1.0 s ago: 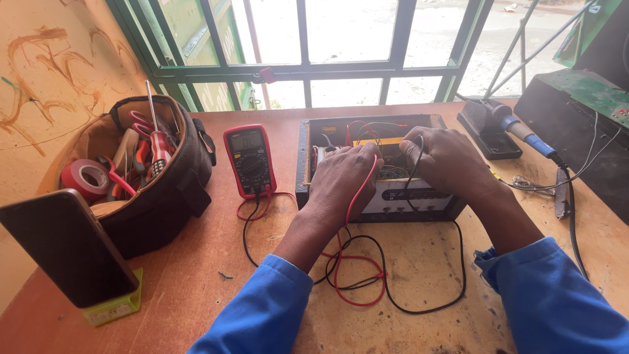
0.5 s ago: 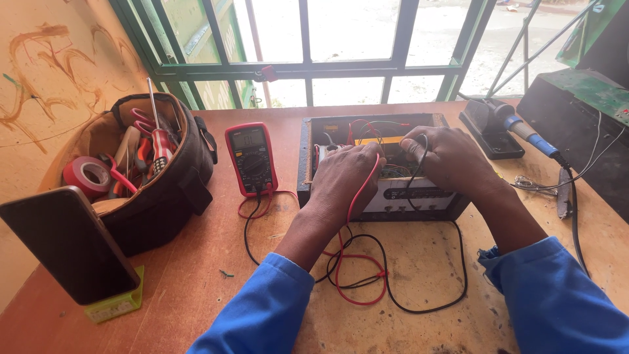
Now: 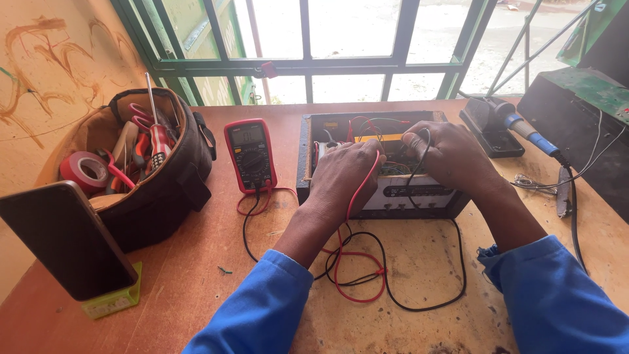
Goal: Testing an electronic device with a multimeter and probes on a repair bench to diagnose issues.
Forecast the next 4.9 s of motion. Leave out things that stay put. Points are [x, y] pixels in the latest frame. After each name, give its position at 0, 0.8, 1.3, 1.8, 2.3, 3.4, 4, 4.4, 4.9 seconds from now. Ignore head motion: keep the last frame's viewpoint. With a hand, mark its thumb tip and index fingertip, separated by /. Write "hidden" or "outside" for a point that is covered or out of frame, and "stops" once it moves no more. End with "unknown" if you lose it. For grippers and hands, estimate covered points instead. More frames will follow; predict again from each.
open black electronic device case: [383, 165] [383, 165] [383, 165] [383, 165] [383, 165] [401, 166] [400, 163] [411, 167] [417, 168]
red multimeter probe with lead: [376, 157] [377, 157] [377, 157] [377, 158] [376, 157] [364, 190] [357, 190] [355, 183] [315, 171]
black multimeter probe with lead: [425, 141] [423, 132] [420, 133] [420, 133] [420, 133] [470, 120] [482, 111] [495, 114] [482, 125]
left hand: [377, 159]/[375, 163] [375, 160]/[375, 163] [375, 160]/[374, 164] [377, 162]/[374, 163] [377, 157]/[377, 163] [360, 186]/[351, 213] [355, 185]/[351, 195] [355, 175]/[354, 180] [311, 151]/[329, 171]
right hand: [408, 132]/[401, 138] [411, 121]/[403, 131] [404, 125]/[401, 136] [405, 126]/[400, 136] [405, 126]/[402, 139] [465, 123]/[450, 105] [480, 108]/[471, 103] [492, 126]/[501, 148] [457, 133]/[459, 155]

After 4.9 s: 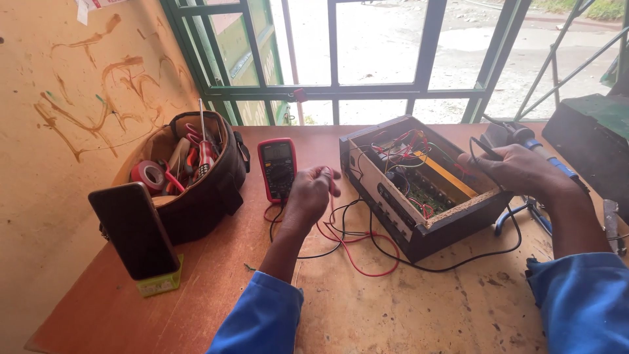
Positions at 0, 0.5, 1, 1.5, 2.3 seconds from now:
red multimeter probe with lead: [329, 185] [331, 195] [303, 170] [343, 176] [335, 143]
left hand: [326, 168]/[341, 186] [334, 203]/[332, 205] [300, 161]/[305, 164] [359, 179]/[338, 172] [351, 145]/[350, 138]

